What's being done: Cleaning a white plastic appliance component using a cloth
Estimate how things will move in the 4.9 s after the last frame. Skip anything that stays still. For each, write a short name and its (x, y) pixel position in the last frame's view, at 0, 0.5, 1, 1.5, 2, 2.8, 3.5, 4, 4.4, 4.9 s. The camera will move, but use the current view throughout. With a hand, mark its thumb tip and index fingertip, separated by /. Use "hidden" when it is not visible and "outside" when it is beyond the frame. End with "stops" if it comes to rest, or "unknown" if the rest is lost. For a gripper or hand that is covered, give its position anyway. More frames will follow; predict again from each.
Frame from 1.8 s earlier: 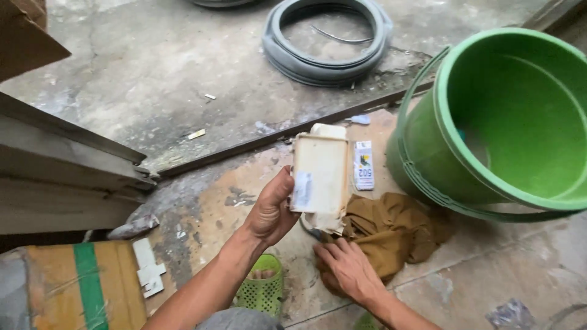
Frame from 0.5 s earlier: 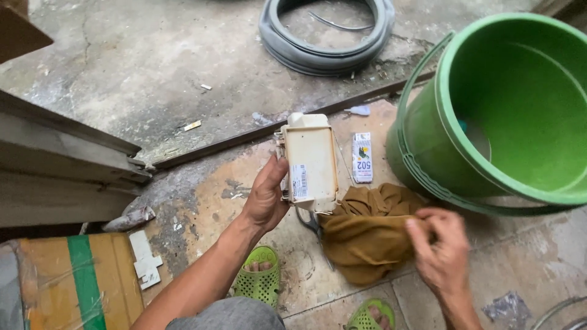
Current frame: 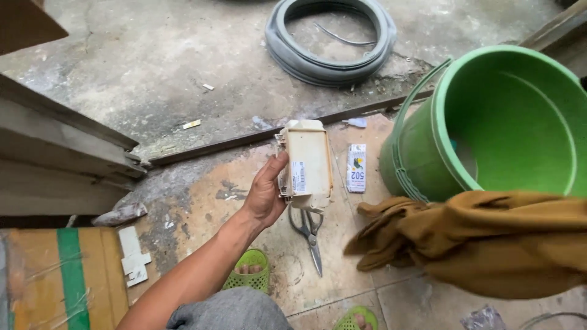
white plastic appliance component: (306, 164) (315, 157) (334, 194) (330, 199) (345, 192) (330, 180) (350, 194) (350, 187) (346, 206) (346, 213)
brown cloth: (477, 240) (488, 234) (430, 298) (442, 284) (392, 235) (411, 224) (432, 224) (421, 224) (441, 234) (438, 229)
left hand: (284, 156)/(301, 150) (295, 156)/(299, 145) (316, 191)/(325, 172) (316, 207)/(320, 177) (335, 202)/(331, 173) (325, 194)/(313, 161) (347, 208)/(336, 175) (350, 204)/(335, 182) (354, 213)/(338, 198) (367, 219)/(345, 203)
right hand: (498, 252)/(508, 247) (539, 132)/(540, 117) (487, 168)/(486, 162) (503, 213)/(494, 207) (400, 244)/(397, 230) (349, 231)/(349, 223) (358, 214)/(358, 202) (351, 222)/(348, 211) (356, 205)/(359, 206) (362, 208)/(366, 207)

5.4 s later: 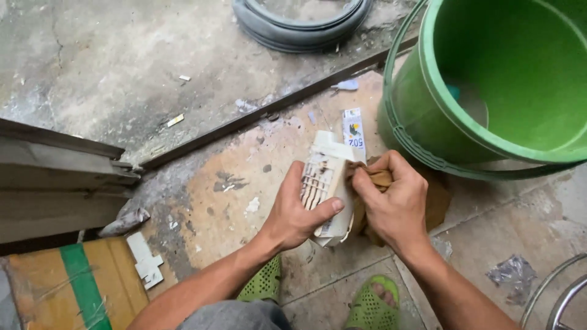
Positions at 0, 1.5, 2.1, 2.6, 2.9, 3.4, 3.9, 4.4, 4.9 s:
white plastic appliance component: (328, 186) (324, 173) (331, 168) (333, 163) (332, 164) (332, 162) (312, 158) (306, 156) (323, 153)
brown cloth: (429, 200) (401, 197) (394, 203) (389, 202) (388, 202) (390, 203) (398, 189) (394, 195) (400, 192)
left hand: (354, 205)/(325, 181) (335, 175)/(317, 184) (350, 193)/(334, 198) (351, 194)/(335, 195) (352, 195)/(337, 195) (349, 193)/(337, 193) (328, 155)/(319, 166) (312, 158)/(311, 154) (335, 166)/(318, 178)
right hand: (358, 173)/(369, 173) (343, 216)/(353, 213) (358, 195)/(361, 190) (363, 201)/(371, 194) (363, 203)/(370, 194) (359, 200)/(366, 194) (348, 209)/(358, 195) (351, 224)/(350, 211) (350, 207)/(349, 200)

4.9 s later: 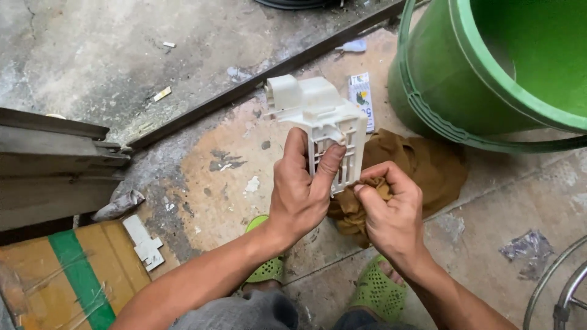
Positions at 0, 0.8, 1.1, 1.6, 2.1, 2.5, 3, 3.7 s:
white plastic appliance component: (326, 130) (315, 135) (314, 130) (321, 130) (319, 132) (310, 141) (304, 135) (303, 143)
brown cloth: (413, 172) (402, 180) (406, 170) (407, 169) (408, 168) (399, 165) (409, 157) (402, 165)
left hand: (341, 145)/(321, 159) (334, 141)/(322, 148) (334, 142)/(323, 150) (338, 154)/(334, 142) (329, 146)/(330, 137) (338, 163)/(329, 150) (335, 163)/(332, 156) (313, 153)/(300, 129)
right hand: (355, 189)/(354, 182) (370, 188)/(368, 178) (357, 190)/(360, 179) (363, 191)/(360, 183) (364, 191)/(363, 178) (364, 171)/(377, 169) (354, 171)/(365, 173) (353, 181)/(365, 171)

